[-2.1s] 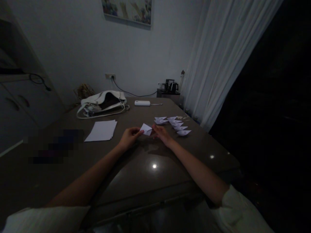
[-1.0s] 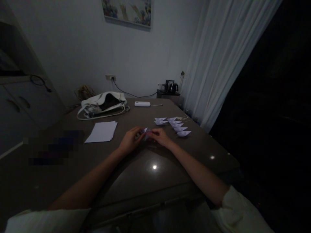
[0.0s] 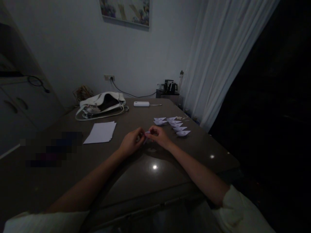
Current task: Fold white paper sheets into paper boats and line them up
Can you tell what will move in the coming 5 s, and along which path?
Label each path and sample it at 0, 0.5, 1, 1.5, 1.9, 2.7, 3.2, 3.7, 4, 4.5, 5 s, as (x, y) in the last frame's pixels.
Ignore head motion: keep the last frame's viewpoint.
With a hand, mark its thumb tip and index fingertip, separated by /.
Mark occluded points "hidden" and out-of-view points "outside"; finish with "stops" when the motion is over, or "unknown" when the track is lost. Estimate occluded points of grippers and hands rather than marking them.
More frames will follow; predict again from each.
left hand: (145, 136)/(145, 136) (146, 137)/(147, 134) (147, 139)/(148, 137) (145, 136)/(145, 134) (146, 135)/(144, 134) (145, 133)/(144, 135) (145, 133)/(143, 134) (144, 132)/(143, 131) (143, 130)/(143, 128) (147, 135)/(147, 132) (148, 137)/(148, 137)
right hand: (146, 135)/(150, 134) (146, 135)/(150, 134) (148, 136)/(148, 134) (148, 132)/(146, 132) (148, 133)/(146, 132) (148, 133)/(147, 132) (151, 127)/(146, 130) (150, 127)/(150, 130) (153, 125)/(153, 127) (153, 126)/(152, 128) (145, 136)/(144, 132)

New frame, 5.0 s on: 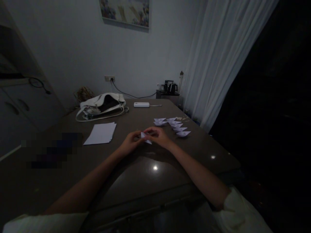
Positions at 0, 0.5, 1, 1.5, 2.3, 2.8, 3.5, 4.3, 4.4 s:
left hand: (148, 137)/(148, 138) (147, 137)/(148, 136) (146, 136)/(144, 141) (146, 135)/(142, 138) (143, 136)/(144, 136) (141, 136)/(146, 134) (143, 132)/(141, 135) (146, 135)/(143, 135) (146, 136)/(142, 135)

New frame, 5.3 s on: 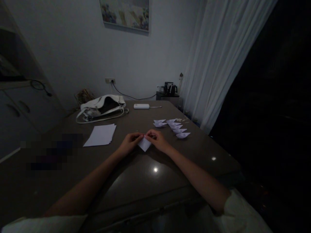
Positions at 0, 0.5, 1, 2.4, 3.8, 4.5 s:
left hand: (145, 136)/(146, 138) (145, 137)/(147, 136) (147, 139)/(147, 138) (143, 135)/(142, 136) (145, 136)/(143, 142) (146, 137)/(143, 145)
right hand: (145, 137)/(146, 138) (146, 136)/(147, 137) (145, 137)/(147, 136) (143, 139)/(145, 142) (144, 135)/(147, 143) (149, 131)/(151, 140)

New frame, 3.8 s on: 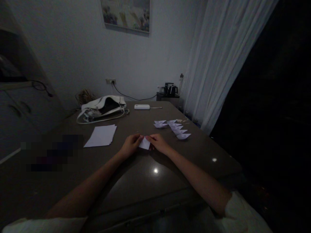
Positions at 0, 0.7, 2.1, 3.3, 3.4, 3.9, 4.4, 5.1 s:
folded white paper: (145, 142) (147, 139) (145, 137) (141, 140) (142, 141) (146, 140) (146, 141) (145, 134)
left hand: (146, 137)/(144, 143) (146, 138)/(143, 146) (148, 142)/(145, 149) (141, 133)/(140, 141) (142, 134)/(141, 142) (146, 140)/(146, 142) (145, 137)/(144, 141) (143, 137)/(143, 133)
right hand: (145, 136)/(148, 144) (149, 132)/(152, 141) (144, 138)/(147, 143) (141, 146)/(145, 151) (142, 146)/(145, 152) (146, 136)/(150, 141) (146, 136)/(149, 141) (147, 138)/(145, 135)

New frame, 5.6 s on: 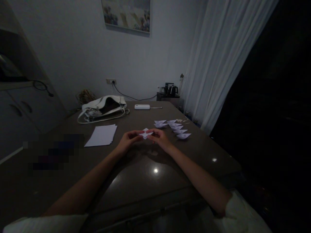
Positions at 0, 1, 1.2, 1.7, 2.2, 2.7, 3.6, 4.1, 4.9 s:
folded white paper: (146, 133) (144, 136) (143, 137) (144, 139) (144, 140) (145, 140) (149, 139) stops
left hand: (144, 137)/(144, 132) (142, 133)/(144, 131) (142, 133)/(145, 131) (144, 135)/(146, 130) (144, 135)/(146, 131) (144, 138)/(143, 139) (146, 139)/(147, 138) (146, 137)/(147, 140) (146, 140)/(146, 142)
right hand: (147, 136)/(146, 133) (147, 135)/(148, 135) (147, 136)/(147, 136) (145, 137)/(146, 138) (146, 137)/(148, 138) (145, 140)/(146, 138) (148, 136)/(151, 137) stops

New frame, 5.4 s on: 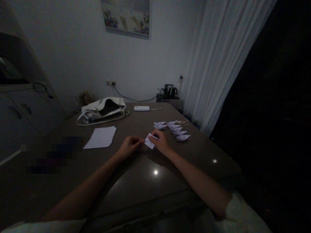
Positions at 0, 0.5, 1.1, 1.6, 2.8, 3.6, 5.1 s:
folded white paper: (151, 141) (151, 141) (150, 142) (149, 144) (145, 140) (142, 145) (143, 144)
right hand: (149, 136)/(153, 138) (149, 137)/(153, 138) (148, 138)/(151, 140) (145, 141)/(150, 141) (147, 135)/(150, 141) (147, 139)/(147, 143) (146, 139)/(147, 142)

